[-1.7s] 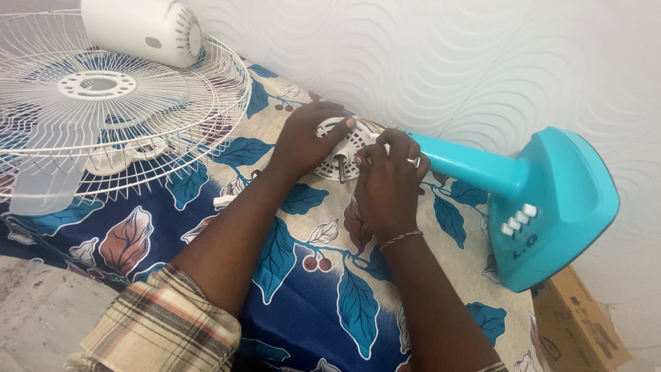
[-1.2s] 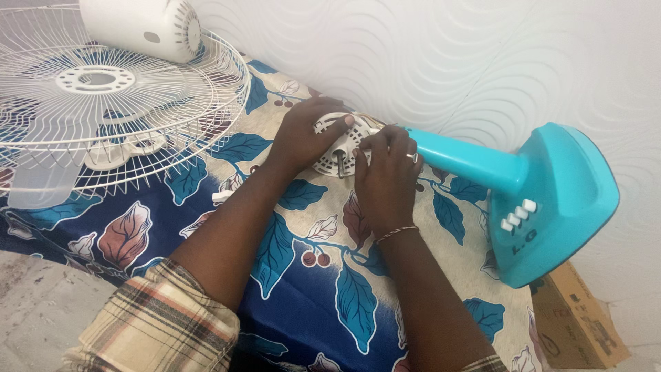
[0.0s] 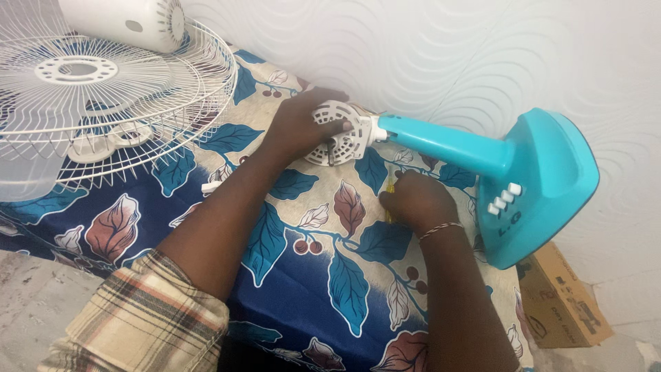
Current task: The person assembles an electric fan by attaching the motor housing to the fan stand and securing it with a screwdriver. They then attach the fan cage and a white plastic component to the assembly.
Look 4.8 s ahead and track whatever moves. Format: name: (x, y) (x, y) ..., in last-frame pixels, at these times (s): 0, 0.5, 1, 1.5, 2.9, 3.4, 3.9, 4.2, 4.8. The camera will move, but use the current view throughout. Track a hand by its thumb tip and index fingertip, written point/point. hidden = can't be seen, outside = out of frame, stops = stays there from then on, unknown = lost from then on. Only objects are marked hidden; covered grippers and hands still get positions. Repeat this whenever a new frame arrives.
yellow-handled screwdriver: (390, 196) (355, 172) (355, 169) (354, 166) (347, 163) (346, 165) (342, 159) (341, 163) (345, 167)
right hand: (380, 195)/(401, 189) (346, 176)/(346, 177) (348, 173)/(347, 170) (349, 171)/(346, 170) (349, 166)/(333, 165) (345, 164)/(348, 168) (340, 165)/(331, 163) (342, 150)/(345, 155) (353, 160)/(352, 169)

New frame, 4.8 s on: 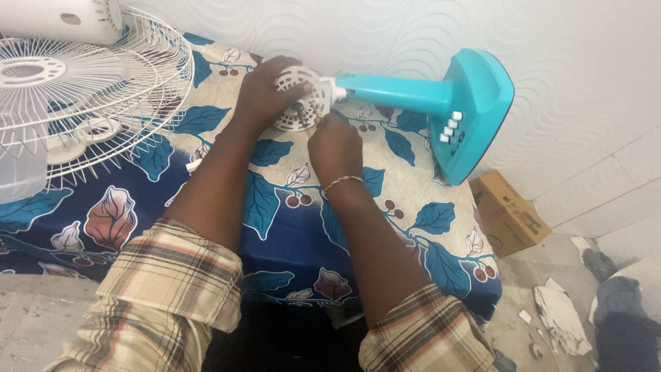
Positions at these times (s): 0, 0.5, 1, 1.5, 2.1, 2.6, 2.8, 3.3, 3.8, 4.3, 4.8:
yellow-handled screwdriver: (317, 126) (321, 128) (326, 125) (324, 118) (318, 127) (330, 127) (323, 121) (319, 129) (322, 129) (318, 124) (317, 131)
right hand: (322, 120)/(322, 130) (315, 120)/(315, 123) (321, 137)/(332, 118) (324, 117)/(324, 132) (313, 136)/(319, 135) (324, 128)/(335, 126) (324, 120)/(323, 137) (322, 120)/(316, 127) (321, 133)/(332, 132) (321, 132)/(329, 137) (323, 125)/(316, 135)

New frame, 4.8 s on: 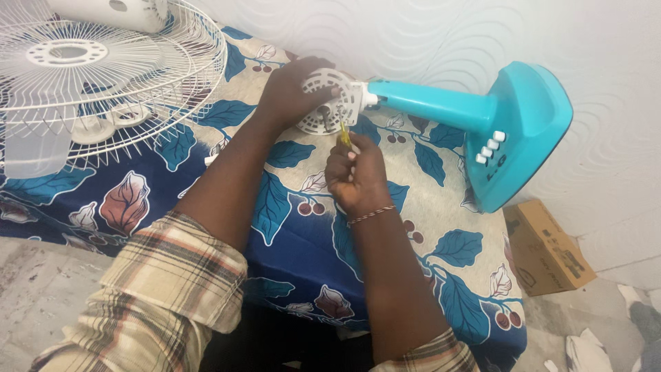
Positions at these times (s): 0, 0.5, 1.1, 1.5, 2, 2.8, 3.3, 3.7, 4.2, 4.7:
turquoise fan stand with white motor head: (437, 105) (437, 104) (432, 92) (435, 91) (436, 87) (431, 90) (433, 90) (435, 85) (434, 89) (432, 89)
yellow-handled screwdriver: (345, 137) (346, 127) (348, 136) (357, 130) (354, 123) (356, 131) (351, 133) (351, 123) (379, 119) (393, 104)
left hand: (338, 93)/(329, 64) (335, 94)/(329, 66) (335, 95)/(335, 79) (334, 92)/(334, 76) (335, 88)/(333, 72) (333, 91)/(333, 75) (334, 89)/(331, 75) (332, 86)/(333, 70) stops
right hand: (352, 131)/(343, 141) (348, 133)/(351, 145) (355, 127)/(335, 135) (355, 130)/(359, 134) (356, 126)/(353, 132) (352, 133)/(355, 128) (357, 126)/(352, 130) (348, 132)/(354, 128) (371, 119)/(378, 109) (407, 108)/(413, 105)

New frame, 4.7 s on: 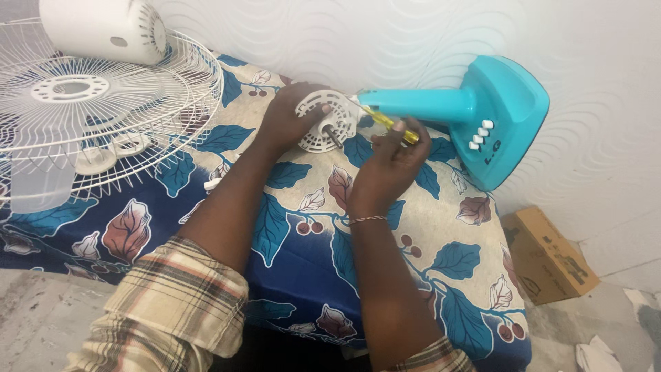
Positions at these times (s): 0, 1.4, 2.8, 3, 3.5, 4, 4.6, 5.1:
yellow-handled screwdriver: (386, 122) (349, 148) (351, 146) (352, 145) (341, 150) (350, 150) (348, 150) (345, 147)
left hand: (328, 108)/(328, 92) (324, 114)/(317, 89) stops
right hand: (400, 125)/(406, 122) (348, 152)/(355, 142) (353, 150)/(356, 144) (354, 149)/(357, 142) (348, 147)/(348, 149) (342, 155)/(350, 146) (341, 154)/(352, 146) (352, 144)/(344, 159)

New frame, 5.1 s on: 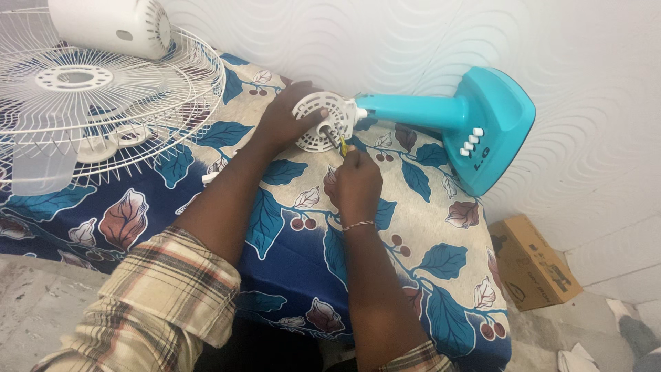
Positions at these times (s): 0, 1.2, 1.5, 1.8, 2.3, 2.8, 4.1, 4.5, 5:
yellow-handled screwdriver: (344, 148) (350, 143) (353, 148) (358, 149) (352, 144) (350, 144) (347, 150) (345, 139) (348, 148)
right hand: (351, 146)/(343, 160) (351, 141)/(353, 153) (350, 147)/(361, 145) (353, 144)/(357, 145) (365, 137)/(357, 151) (347, 149)/(361, 142) (343, 149)/(354, 149) (354, 143)/(351, 146) (359, 145)/(337, 146)

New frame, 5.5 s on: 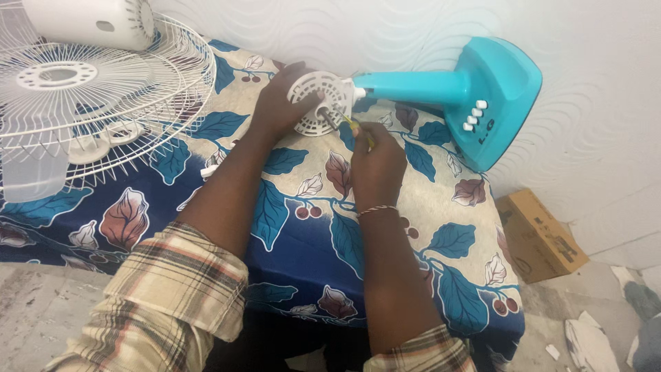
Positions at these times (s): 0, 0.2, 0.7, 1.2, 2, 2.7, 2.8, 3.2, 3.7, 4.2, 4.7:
yellow-handled screwdriver: (356, 129) (348, 126) (352, 130) (344, 125) (342, 123) (345, 122) (353, 129) (348, 123) (347, 133) (346, 125) (377, 123)
left hand: (319, 98)/(311, 73) (320, 98)/(308, 69) (319, 98)/(308, 69) (318, 97)/(304, 65) (318, 98)/(307, 67) (318, 97)/(303, 66) (320, 97)/(302, 63) (318, 97)/(303, 65) (318, 99)/(301, 66) (317, 103)/(309, 72) (293, 92)/(294, 73)
right hand: (360, 131)/(362, 129) (358, 126)/(356, 130) (351, 133)/(356, 136) (351, 127)/(337, 139) (346, 126)/(348, 137) (353, 125)/(353, 131) (350, 126)/(356, 126) (354, 121)/(352, 131) (355, 132)/(337, 133) (357, 128)/(358, 132) (381, 129)/(382, 126)

